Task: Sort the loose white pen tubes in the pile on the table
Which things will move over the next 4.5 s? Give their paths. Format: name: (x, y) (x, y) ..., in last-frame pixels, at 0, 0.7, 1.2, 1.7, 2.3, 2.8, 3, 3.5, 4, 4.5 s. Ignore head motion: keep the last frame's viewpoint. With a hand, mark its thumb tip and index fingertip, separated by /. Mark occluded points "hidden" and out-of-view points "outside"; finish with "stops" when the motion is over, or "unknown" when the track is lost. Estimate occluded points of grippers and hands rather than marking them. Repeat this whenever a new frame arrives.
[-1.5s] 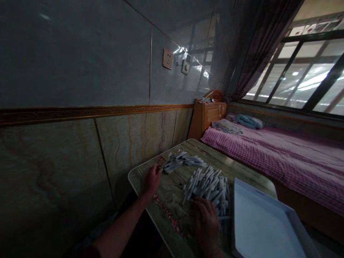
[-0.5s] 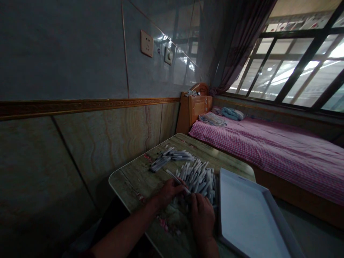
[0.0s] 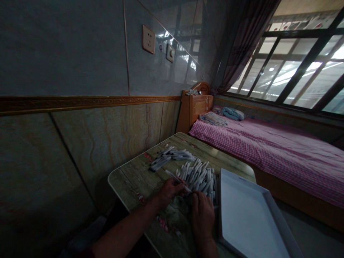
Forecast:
white pen tube: (179, 181) (179, 181) (179, 182) (179, 181) (177, 179) (178, 180) (177, 179) (160, 171) (174, 178) (181, 183)
left hand: (186, 184)/(183, 185) (186, 186)/(183, 185) (186, 186)/(184, 185) (186, 184)/(182, 185) (183, 181)/(180, 182) (185, 182)/(182, 183) (183, 180)/(180, 180) (169, 169)/(168, 171) (182, 179)/(180, 179) (185, 185)/(185, 186)
right hand: (195, 195)/(191, 195) (194, 195)/(194, 192) (195, 194)/(192, 195) (194, 195)/(192, 196) (195, 194)/(194, 194) (194, 194)/(192, 193) (194, 194)/(193, 196) (200, 194)/(199, 199) (196, 196)/(195, 203) (191, 196)/(189, 202)

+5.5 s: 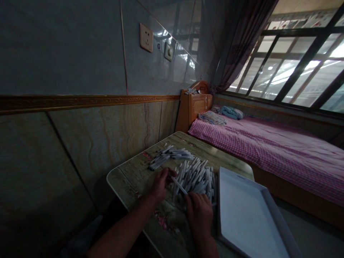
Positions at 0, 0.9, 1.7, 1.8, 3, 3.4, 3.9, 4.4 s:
white pen tube: (179, 185) (165, 182) (168, 182) hidden hidden hidden hidden hidden
white pen tube: hidden hidden hidden hidden hidden (174, 153) (166, 159) (168, 165)
left hand: (169, 167)/(171, 172) (162, 166)/(165, 175) (165, 168)/(168, 163) (169, 169)/(170, 163) (176, 157)/(179, 159) (177, 158)/(179, 159) (173, 163)/(172, 165) (176, 169)/(177, 170)
right hand: (188, 195)/(187, 198) (191, 196)/(187, 192) (191, 196)/(187, 192) (191, 196)/(187, 193) (191, 196)/(187, 192) (190, 197)/(186, 193) (190, 197)/(186, 193) (194, 196)/(191, 190)

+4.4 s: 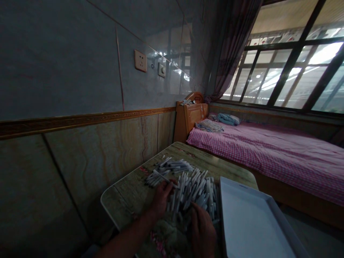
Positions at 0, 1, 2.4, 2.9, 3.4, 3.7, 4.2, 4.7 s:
white pen tube: (166, 179) (176, 196) (177, 196) (177, 196) (171, 189) (171, 189) (177, 195) (157, 178)
left hand: (174, 183)/(175, 184) (186, 202)/(183, 202) (187, 202)/(184, 201) (187, 202)/(183, 201) (181, 190)/(178, 193) (182, 192)/(179, 194) (186, 200)/(184, 200) (164, 178)/(165, 184)
right hand: (195, 212)/(191, 206) (194, 210)/(190, 213) unknown

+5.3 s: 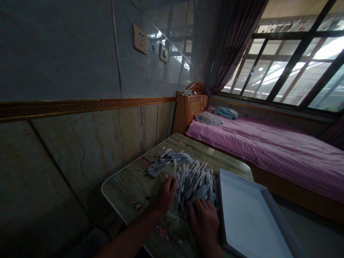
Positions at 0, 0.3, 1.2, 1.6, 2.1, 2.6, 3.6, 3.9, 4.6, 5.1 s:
white pen tube: hidden hidden hidden hidden hidden (175, 160) (180, 182) (180, 192) stops
left hand: (177, 180)/(178, 185) (184, 194)/(189, 192) (178, 184)/(182, 181) (177, 182)/(178, 172) (180, 183)/(182, 174) (176, 164)/(180, 163) (183, 184)/(181, 183) (190, 199)/(187, 196) (186, 191)/(186, 194) (187, 192)/(186, 193)
right hand: (190, 202)/(192, 211) (205, 198)/(203, 192) (206, 196)/(205, 191) (204, 199)/(204, 191) (203, 200)/(200, 193) (202, 200)/(199, 192) (198, 201)/(194, 195) (195, 201)/(192, 207) (193, 201)/(190, 201) (195, 200)/(191, 202)

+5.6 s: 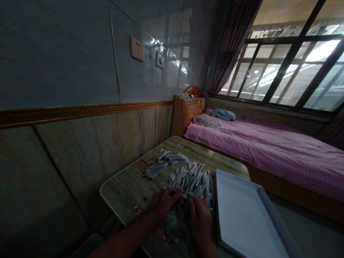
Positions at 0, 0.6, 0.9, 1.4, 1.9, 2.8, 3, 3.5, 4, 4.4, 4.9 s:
white pen tube: (175, 190) (176, 190) (175, 189) (174, 188) (174, 189) (168, 192) (152, 190) (171, 179) hidden hidden hidden
left hand: (184, 192)/(182, 193) (183, 192)/(182, 193) (181, 189)/(181, 191) (179, 187)/(180, 189) (181, 188)/(181, 191) (170, 189)/(173, 192) (160, 184)/(164, 189) (171, 181)/(171, 176) (177, 185)/(177, 176) (181, 189)/(180, 176) (180, 196)/(178, 182)
right hand: (190, 199)/(187, 201) (190, 200)/(187, 201) (192, 200)/(190, 198) (192, 202)/(189, 199) (192, 201)/(190, 195) (195, 200)/(192, 200) (200, 198)/(198, 199) (198, 198)/(199, 206) (196, 199)/(196, 209) stops

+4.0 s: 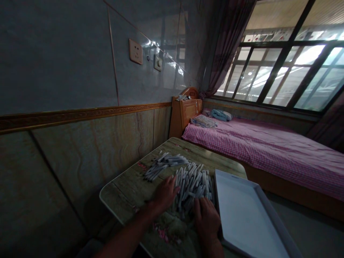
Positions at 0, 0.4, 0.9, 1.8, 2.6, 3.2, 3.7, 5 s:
white pen tube: hidden hidden hidden (171, 160) (168, 164) (172, 168) (175, 171) (177, 176)
left hand: (178, 187)/(177, 177) (182, 190)/(180, 178) (181, 198)/(178, 183) (171, 167)/(176, 167) (177, 170)/(177, 170) (181, 173)/(180, 173) (183, 177)/(183, 178) (185, 183)/(185, 185)
right hand: (197, 200)/(197, 209) (198, 202)/(197, 211) (197, 201)/(196, 210) (197, 201)/(196, 208) (194, 201)/(193, 209) (192, 193)/(193, 182) (189, 193)/(190, 183) (190, 189)/(188, 189)

